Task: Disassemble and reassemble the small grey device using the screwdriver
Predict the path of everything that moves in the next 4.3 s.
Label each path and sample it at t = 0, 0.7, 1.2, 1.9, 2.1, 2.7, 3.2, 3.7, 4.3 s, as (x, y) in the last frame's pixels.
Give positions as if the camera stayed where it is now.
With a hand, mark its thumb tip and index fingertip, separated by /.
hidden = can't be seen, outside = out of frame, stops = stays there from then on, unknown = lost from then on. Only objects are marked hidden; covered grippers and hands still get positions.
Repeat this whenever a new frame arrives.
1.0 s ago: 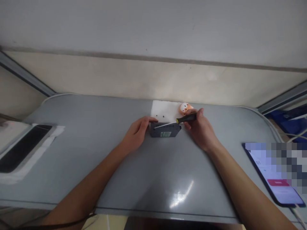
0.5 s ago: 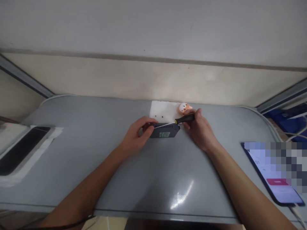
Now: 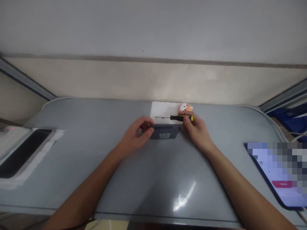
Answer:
black and yellow screwdriver: (176, 118) (201, 118) (196, 118) (198, 119) (197, 119) (197, 119) (198, 118) (199, 116) (193, 113)
small grey device: (165, 132) (168, 130) (169, 132) (168, 132) (168, 132) (168, 132) (169, 131) (172, 132) (173, 133)
left hand: (153, 128)/(153, 126) (167, 126)/(171, 123) (173, 131)/(176, 129) (173, 131)/(176, 129) (172, 131)/(176, 129) (173, 131)/(175, 130) (170, 132)/(176, 133) (174, 134)/(183, 133) (174, 135)/(182, 136)
right hand: (183, 115)/(179, 115) (217, 99)/(207, 110) (212, 101)/(204, 111) (212, 101)/(206, 111) (213, 100)/(206, 111) (211, 101)/(204, 112) (213, 101)/(207, 111) (217, 100)/(209, 110) (209, 103)/(198, 110)

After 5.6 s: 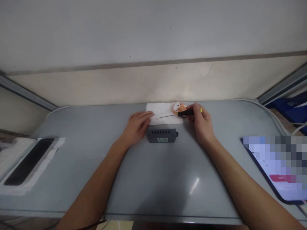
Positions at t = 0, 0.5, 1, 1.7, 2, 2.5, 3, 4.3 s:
black and yellow screwdriver: (182, 114) (189, 112) (195, 110) (190, 119) (188, 117) (183, 119) (183, 119) (186, 114)
small grey device: (162, 135) (166, 134) (172, 138) (171, 133) (172, 134) (169, 134) (170, 134) (156, 134)
tiny black screw: (160, 118) (167, 116) (171, 114) (164, 130) (164, 125) (159, 127) hidden hidden
left hand: (150, 119)/(155, 116) (158, 131)/(157, 124) (162, 134)/(165, 129) (160, 129)/(159, 139) (156, 125)/(163, 131) (153, 127)/(158, 125) (156, 134)/(160, 131) (155, 132)/(160, 129)
right hand: (195, 102)/(186, 110) (207, 98)/(197, 108) (213, 96)/(202, 107) (209, 98)/(200, 111) (204, 100)/(196, 112) (200, 102)/(191, 113) (198, 102)/(191, 112) (203, 102)/(193, 110)

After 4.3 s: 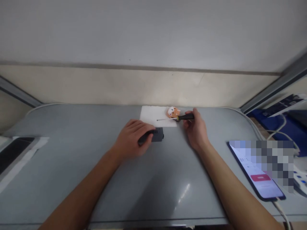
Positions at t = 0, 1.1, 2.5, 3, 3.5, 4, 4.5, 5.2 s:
black and yellow screwdriver: (180, 118) (186, 119) (208, 147) (187, 145) (173, 156) (180, 146) (186, 127) (180, 127)
small grey device: (151, 135) (152, 135) (160, 138) stops
tiny black screw: (158, 120) (165, 126) hidden hidden hidden hidden hidden hidden
left hand: (150, 134)/(155, 131) (149, 135)/(161, 131) (156, 137)/(160, 129) (157, 137)/(159, 129) (158, 137)/(159, 130) (157, 137)/(160, 131) (158, 138)/(159, 133) (155, 134)/(155, 134)
right hand: (195, 107)/(186, 114) (198, 106)/(195, 113) (211, 129)/(214, 147) (181, 135)/(189, 149) (166, 148)/(168, 158) (188, 132)/(183, 144) (198, 117)/(191, 123) (193, 117)/(186, 123)

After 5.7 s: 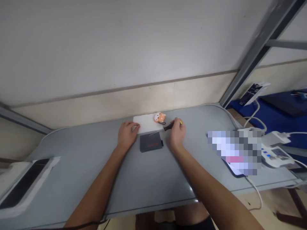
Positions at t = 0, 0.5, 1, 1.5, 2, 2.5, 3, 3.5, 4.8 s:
black and yellow screwdriver: (167, 128) (176, 123) (164, 128) (163, 129) (162, 130) (156, 140) (156, 141) (161, 136) (174, 122)
small grey device: (151, 142) (151, 143) (142, 153) (141, 153) (141, 152) (142, 152) (142, 152) (143, 152) (146, 152)
grey device cover: (151, 141) (152, 142) (143, 153) (142, 153) (142, 152) (143, 152) (143, 152) (144, 152) (146, 151)
left hand: (140, 125)/(140, 126) (150, 144)/(149, 134) (138, 139)/(145, 140) (143, 143)/(147, 140) (143, 143)/(147, 140) (144, 143)/(147, 140) (144, 143)/(147, 140) (145, 143)/(150, 141) (140, 128)/(140, 128)
right hand: (176, 120)/(172, 124) (186, 112)/(182, 117) (169, 116)/(168, 123) (167, 117)/(166, 124) (166, 117)/(165, 125) (156, 126)/(156, 134) (155, 127)/(156, 136) (162, 121)/(162, 130) (181, 111)/(177, 117)

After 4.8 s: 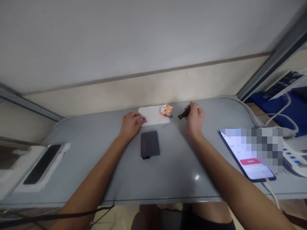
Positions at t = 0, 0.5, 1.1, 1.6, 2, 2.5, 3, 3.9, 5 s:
black and yellow screwdriver: (182, 116) (183, 116) (176, 128) (169, 134) (177, 126) (160, 137) (179, 123) (175, 125) (183, 115)
small grey device: (150, 144) (150, 144) (155, 139) (153, 137) stops
grey device cover: (150, 144) (150, 144) (156, 138) (154, 137) (155, 139) (158, 144) (174, 139) (176, 133) (176, 133)
left hand: (145, 120)/(145, 120) (142, 128)/(144, 123) (157, 145)/(153, 129) (153, 150)/(149, 132) (155, 151)/(152, 131) (153, 147)/(150, 131) (151, 145)/(150, 134) (149, 141)/(150, 132) (152, 118)/(154, 118)
right hand: (191, 103)/(186, 110) (193, 103)/(188, 110) (176, 112)/(177, 121) (169, 117)/(172, 127) (185, 109)/(181, 120) (160, 123)/(163, 132) (185, 107)/(182, 117) (179, 108)/(179, 119) (196, 100)/(189, 109)

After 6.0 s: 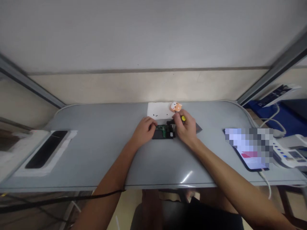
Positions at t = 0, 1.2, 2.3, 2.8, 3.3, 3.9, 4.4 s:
black and yellow screwdriver: (172, 123) (162, 106) (160, 109) (161, 107) stops
right hand: (175, 114)/(175, 121) (162, 92)/(160, 100) (157, 94)/(156, 103) (161, 91)/(159, 100) (168, 87)/(159, 104) (169, 85)/(160, 104) (168, 88)/(158, 104)

